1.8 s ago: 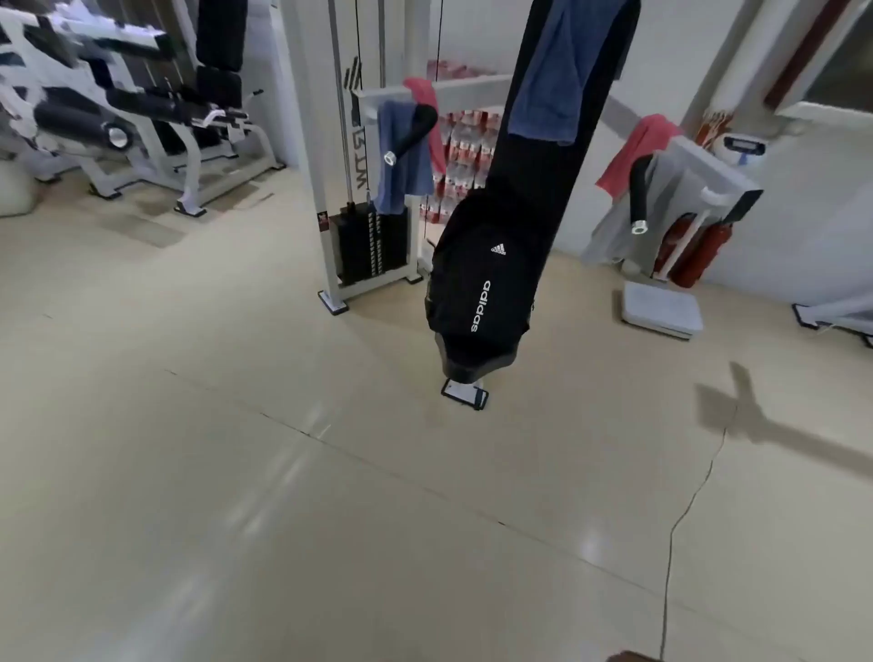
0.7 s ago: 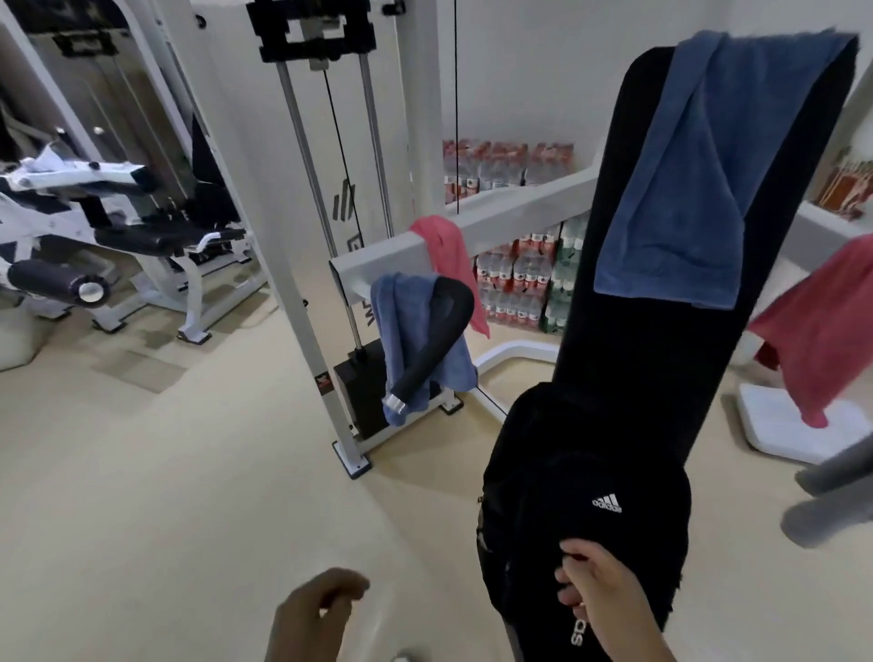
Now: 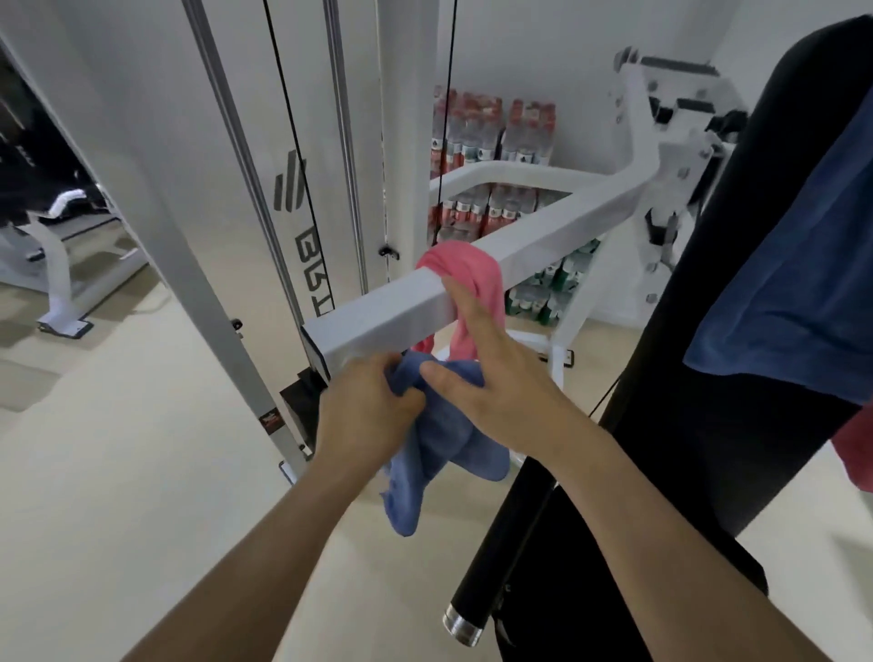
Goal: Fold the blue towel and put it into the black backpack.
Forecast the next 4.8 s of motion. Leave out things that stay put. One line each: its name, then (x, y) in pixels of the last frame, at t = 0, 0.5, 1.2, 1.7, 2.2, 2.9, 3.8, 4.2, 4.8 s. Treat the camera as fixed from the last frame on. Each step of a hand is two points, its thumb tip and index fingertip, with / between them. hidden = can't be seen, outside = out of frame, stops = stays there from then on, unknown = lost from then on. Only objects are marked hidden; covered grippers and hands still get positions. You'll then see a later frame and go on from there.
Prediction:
blue towel: (436, 430) (412, 351) (410, 325) (519, 476) (644, 608) outside outside outside outside
left hand: (412, 382)/(414, 379) (442, 259)/(393, 299) (389, 206)/(387, 178) (449, 366)/(468, 365) (680, 584)/(654, 559) outside unknown
right hand: (424, 362)/(445, 270) (501, 286)/(479, 293) (499, 291)/(511, 252) (530, 382)/(505, 363) outside outside unknown

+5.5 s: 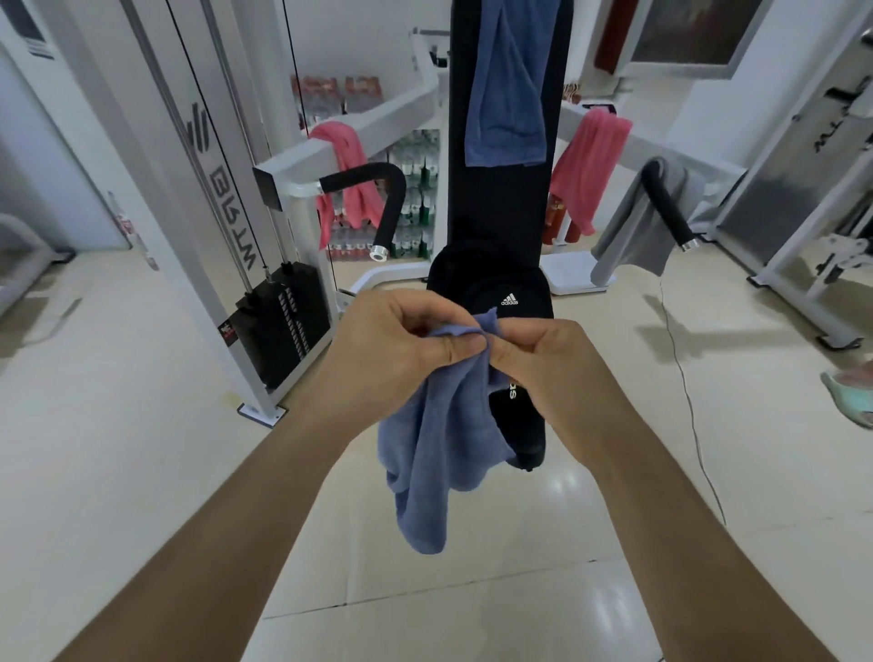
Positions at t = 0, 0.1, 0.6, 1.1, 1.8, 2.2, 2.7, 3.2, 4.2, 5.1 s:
blue towel: (439, 430) (438, 425) (507, 392) (530, 210) (496, 142) (486, 140) (488, 141) (540, 158) (505, 162) (362, 204)
left hand: (479, 340)/(481, 328) (495, 336)/(495, 326) (521, 326)/(499, 312) (463, 177)/(443, 184) (440, 94)/(437, 109) (424, 113)/(428, 102) (459, 94)/(464, 89) (544, 116)/(536, 123) (502, 134)/(481, 130) (294, 170)/(304, 190)
right hand: (480, 332)/(459, 337) (485, 333)/(457, 332) (523, 251)/(509, 273) (623, 147)/(614, 157) (574, 91)/(567, 89) (538, 129)/(527, 121) (538, 128)/(535, 128) (538, 116)/(530, 122) (486, 128)/(484, 115) (426, 174)/(399, 195)

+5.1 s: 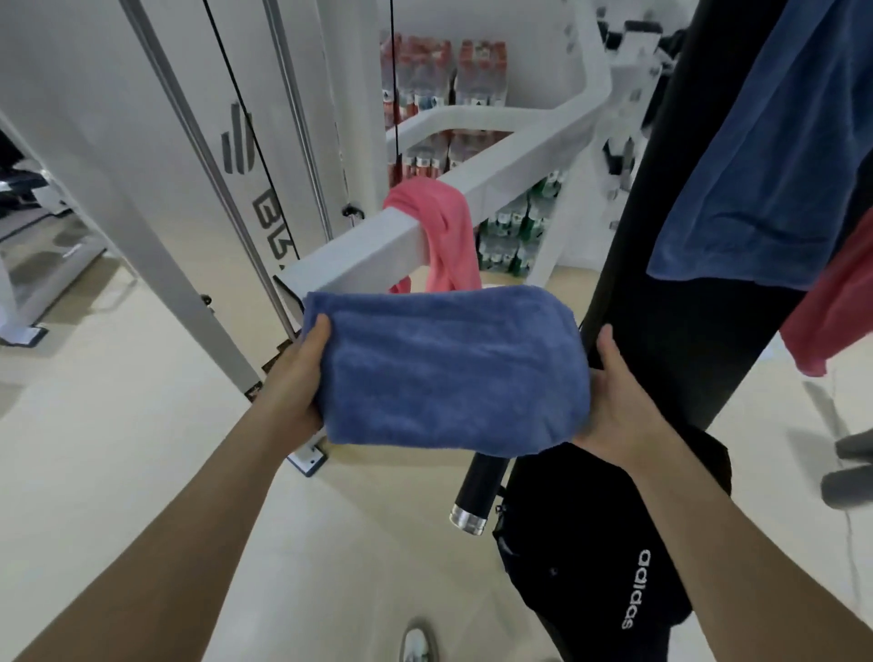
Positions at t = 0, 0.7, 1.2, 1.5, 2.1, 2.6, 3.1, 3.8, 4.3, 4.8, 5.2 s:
blue towel: (450, 371) (656, 281) (849, 389) (797, 400) (831, 419) (842, 600) (699, 611) (778, 428) (667, 518) (642, 544) (646, 488)
black Adidas backpack: (607, 539) (607, 539) (607, 539) (607, 539) (607, 539) (607, 539) (607, 539) (602, 513) (613, 511) (636, 507) (615, 503)
left hand: (336, 307)/(355, 320) (701, 162)/(708, 187) (841, 223)/(823, 236) (763, 316)/(748, 315) (768, 406)/(751, 390) (848, 595)/(791, 524) (683, 602)/(656, 552) (652, 508)/(651, 498) (627, 425)/(637, 393) (678, 388)/(681, 385) (631, 400)/(661, 360)

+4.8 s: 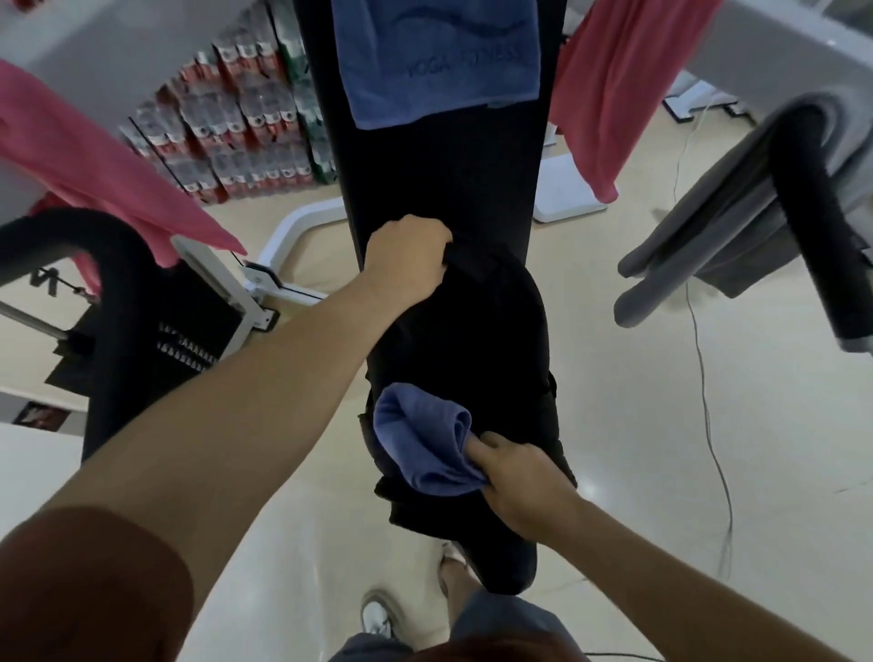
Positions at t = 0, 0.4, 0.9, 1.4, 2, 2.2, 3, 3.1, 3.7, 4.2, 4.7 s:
blue towel: (426, 437) (434, 376) (454, 377) (470, 360) (500, 367) hidden hidden hidden hidden (504, 427) (504, 427)
black Adidas backpack: (464, 389) (441, 388) (443, 391) (444, 408) (443, 398) (447, 395) (477, 432) (490, 450) (479, 413) (487, 441) (486, 427)
left hand: (437, 258)/(444, 255) (395, 288)/(414, 233) (429, 355)/(429, 355) (461, 357)/(446, 356) (488, 379)/(482, 369) (464, 355)/(471, 344) (456, 367)/(458, 390) (500, 390)/(518, 412) (407, 342)/(424, 326) (452, 282)/(437, 290) (436, 349)/(429, 312)
right hand: (475, 479)/(455, 454) (464, 400)/(447, 381) (454, 460)/(468, 402) (482, 489)/(477, 477) (476, 476)/(481, 466) (490, 465)/(483, 465) (521, 347)/(503, 341) (488, 345)/(471, 337) (535, 353)/(495, 330) (588, 511)/(574, 521) (549, 511)/(502, 448)

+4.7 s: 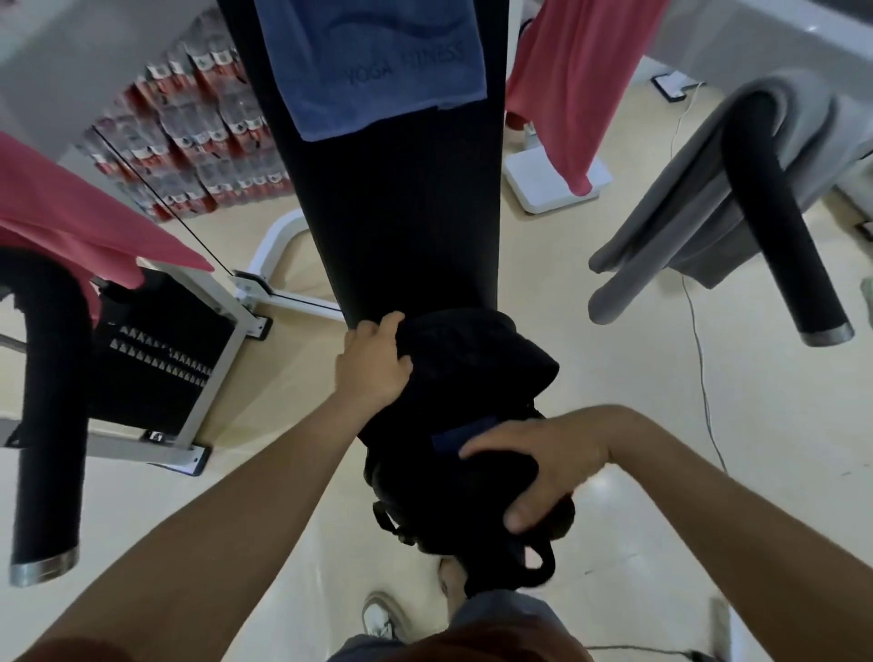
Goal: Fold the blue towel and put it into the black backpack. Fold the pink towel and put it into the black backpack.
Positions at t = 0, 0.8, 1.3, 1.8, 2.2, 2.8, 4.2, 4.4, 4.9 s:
pink towel: (75, 218) (75, 218) outside (33, 181) outside outside outside outside outside
black Adidas backpack: (464, 430) (435, 496) stops
left hand: (406, 355)/(398, 318) outside/(53, 315) outside outside outside unknown
right hand: (508, 521)/(467, 456) (140, 270)/(96, 246) outside outside outside outside unknown

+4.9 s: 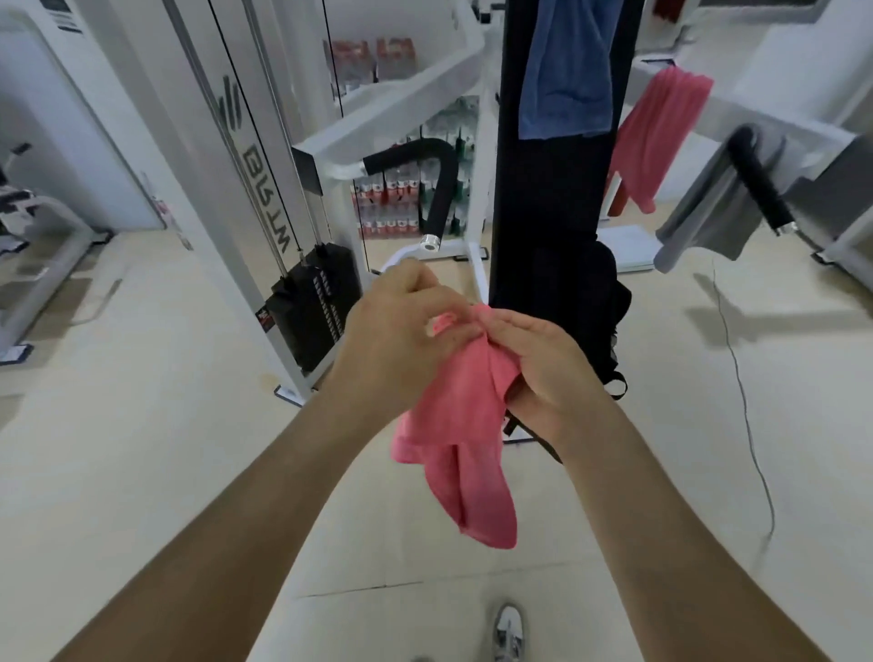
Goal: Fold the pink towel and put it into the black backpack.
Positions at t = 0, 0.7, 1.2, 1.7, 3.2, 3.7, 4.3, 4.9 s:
pink towel: (464, 416) (601, 405) (732, 432) (749, 399) (688, 338) (610, 272) (579, 191) (608, 159)
left hand: (475, 327)/(476, 313) (605, 295)/(609, 314) (791, 299)/(781, 292) (739, 298)/(728, 288) (603, 298)/(564, 308) (552, 198)/(537, 201) (585, 138)/(571, 153) (623, 120)/(586, 130)
right hand: (479, 316)/(455, 314) (612, 356)/(596, 342) (734, 356)/(695, 323) (779, 315)/(753, 328) (777, 277)/(761, 281) (682, 218)/(677, 235) (583, 145)/(571, 141) (613, 123)/(606, 113)

